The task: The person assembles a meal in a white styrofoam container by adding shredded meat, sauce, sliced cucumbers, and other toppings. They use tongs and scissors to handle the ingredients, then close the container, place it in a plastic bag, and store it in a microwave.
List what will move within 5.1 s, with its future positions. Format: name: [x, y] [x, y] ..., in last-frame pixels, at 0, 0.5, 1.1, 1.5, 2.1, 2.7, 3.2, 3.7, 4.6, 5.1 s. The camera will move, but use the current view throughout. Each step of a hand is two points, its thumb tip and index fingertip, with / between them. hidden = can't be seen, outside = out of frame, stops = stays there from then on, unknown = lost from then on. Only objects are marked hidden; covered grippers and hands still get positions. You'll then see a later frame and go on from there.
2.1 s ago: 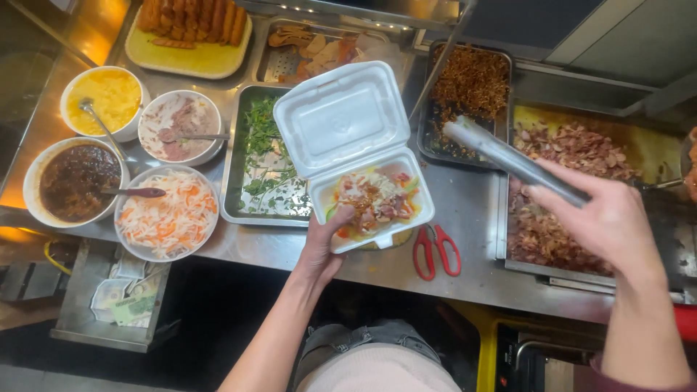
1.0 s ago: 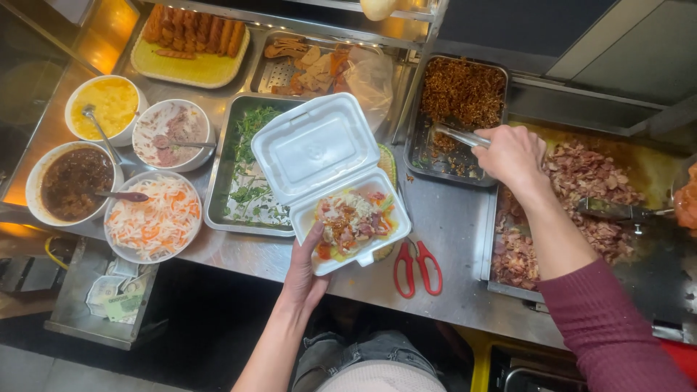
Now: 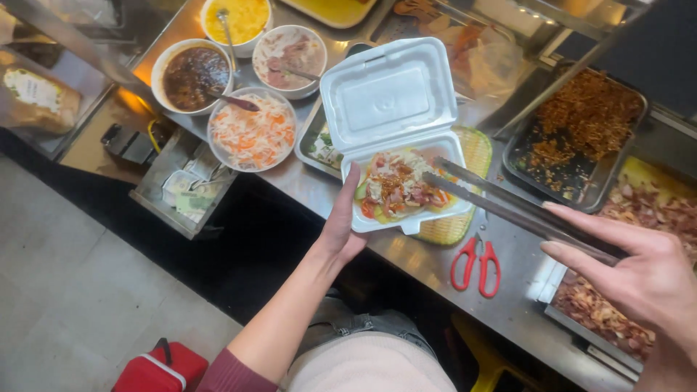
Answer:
white styrofoam clamshell container: [394, 139] [216, 117] [103, 132] [84, 139] [95, 137] [97, 137] [91, 144] [80, 134] [16, 150] [30, 132]
metal tongs: [521, 210] [331, 177] [341, 156] [312, 161] stops
metal ladle with dark red handle: [220, 96] [220, 96] [220, 96] [220, 96] [165, 48] [175, 46] [174, 51] [178, 62] [245, 100] [272, 115]
left hand: [355, 167]/[390, 158] [168, 146]/[228, 139] [51, 169]/[107, 148] [36, 179]/[95, 153] [55, 180]/[109, 154] [61, 179]/[113, 152] [54, 185]/[108, 158] [51, 180]/[108, 151] outside/[51, 164] [1, 192]/[71, 157]
right hand: [553, 248]/[558, 196] [373, 227]/[383, 185] [361, 184]/[374, 181] [263, 122]/[282, 98] [193, 55]/[192, 45] [216, 29]/[218, 33] [212, 40]/[217, 43] [243, 40]/[241, 45] unknown

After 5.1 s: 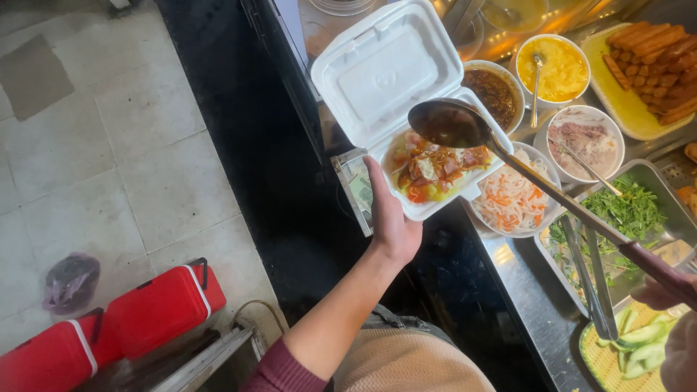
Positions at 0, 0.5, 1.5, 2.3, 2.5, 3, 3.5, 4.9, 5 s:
white styrofoam clamshell container: [408, 109] [409, 105] [197, 26] outside outside outside outside outside outside
metal ladle with dark red handle: [550, 191] [561, 185] hidden [486, 136] stops
pinch of fried shallots: hidden hidden hidden [337, 4] outside outside [227, 32] outside outside
left hand: [364, 156]/[396, 138] [363, 154]/[397, 129] [134, 46]/[204, 52] outside outside outside/[215, 1] [138, 11]/[209, 15] outside outside
right hand: outside/[665, 278] [669, 279]/[651, 305] [409, 10]/outside [328, 12]/[335, 4] outside outside outside outside outside

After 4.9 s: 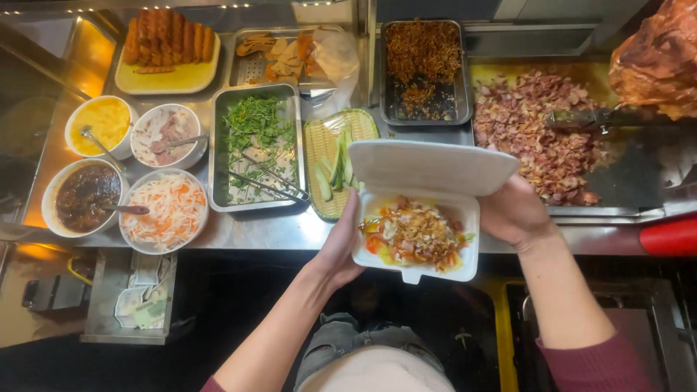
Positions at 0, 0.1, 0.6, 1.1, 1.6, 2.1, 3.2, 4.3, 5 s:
white styrofoam clamshell container: [423, 212] [420, 215] [414, 235] [374, 216] [371, 197] [390, 200] [418, 161] [418, 161] [424, 169]
clear plastic bag: [335, 68] [335, 68] [335, 68] [335, 68] [335, 68] [335, 68] [338, 109] [332, 205] [286, 234]
left hand: [348, 180]/[399, 199] [353, 178]/[400, 199] [358, 173]/[398, 206] [323, 163]/[370, 192] [336, 168]/[360, 150] [335, 163]/[370, 155] [353, 121]/[364, 114] [264, 196]/[245, 210] [248, 213]/[238, 210]
right hand: [491, 136]/[435, 143] [484, 156]/[433, 161] [418, 212]/[399, 185] [369, 217]/[378, 185] [355, 193]/[400, 158] [389, 194]/[432, 162] [416, 195]/[427, 165] [421, 202]/[423, 194] [416, 159]/[455, 153]

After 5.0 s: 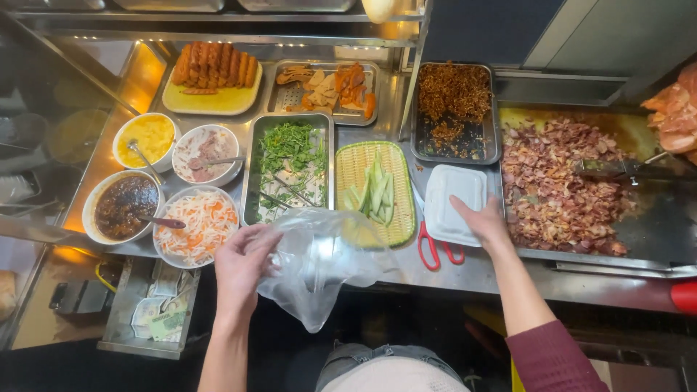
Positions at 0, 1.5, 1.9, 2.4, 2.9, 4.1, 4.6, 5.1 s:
white styrofoam clamshell container: [455, 205] [458, 190] [465, 190] [516, 196] hidden hidden hidden hidden
clear plastic bag: [321, 259] [463, 206] [470, 201] [446, 187] stops
left hand: [286, 234]/[276, 231] [413, 234]/[433, 227] [416, 154]/[423, 151] [536, 235]/[553, 198] outside unknown
right hand: [449, 194]/[486, 191] [453, 203]/[436, 193] [459, 189]/[465, 215] [512, 272]/[515, 257] outside unknown

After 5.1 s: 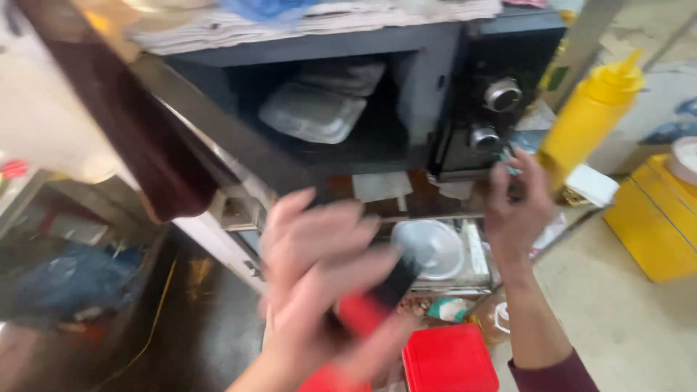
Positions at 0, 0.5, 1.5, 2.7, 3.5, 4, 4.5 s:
black microwave door: [261, 163] [158, 269] [293, 127] [234, 217] [33, 303] stops
white styrofoam clamshell container: [313, 111] [313, 111] [313, 111] [313, 111] [293, 112] [318, 245] [288, 182]
left hand: [417, 309]/[393, 250] outside [461, 73]/[465, 27] [304, 320]/[345, 314] unknown
right hand: [491, 166]/[509, 145] [473, 137]/[488, 157] [483, 190]/[477, 183] [463, 160]/[463, 156] [310, 97]/[333, 106] [360, 236]/[358, 203] [349, 67]/[366, 58]

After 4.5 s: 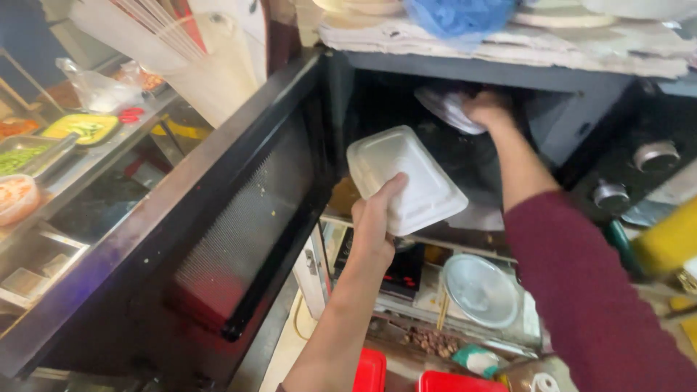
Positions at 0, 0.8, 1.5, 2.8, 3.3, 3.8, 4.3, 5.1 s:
white styrofoam clamshell container: [406, 180] [393, 151] [406, 112] [455, 131] stops
white styrofoam clamshell container: [452, 107] [453, 120] [462, 110] [395, 287] [382, 312] [371, 339] [383, 336] [385, 113]
left hand: [404, 171]/[373, 188] [388, 143]/[364, 167] [395, 103]/[385, 115] [358, 252]/[400, 232] [326, 299]/[384, 270] [332, 308]/[386, 284] [352, 308]/[393, 291] [316, 328]/[346, 291]
right hand: [458, 89]/[475, 84] [460, 97]/[458, 123] [475, 89]/[486, 112] [419, 284]/[424, 248] [422, 359]/[417, 295] outside/[413, 323] [375, 357]/[386, 306] [391, 112]/[399, 124]

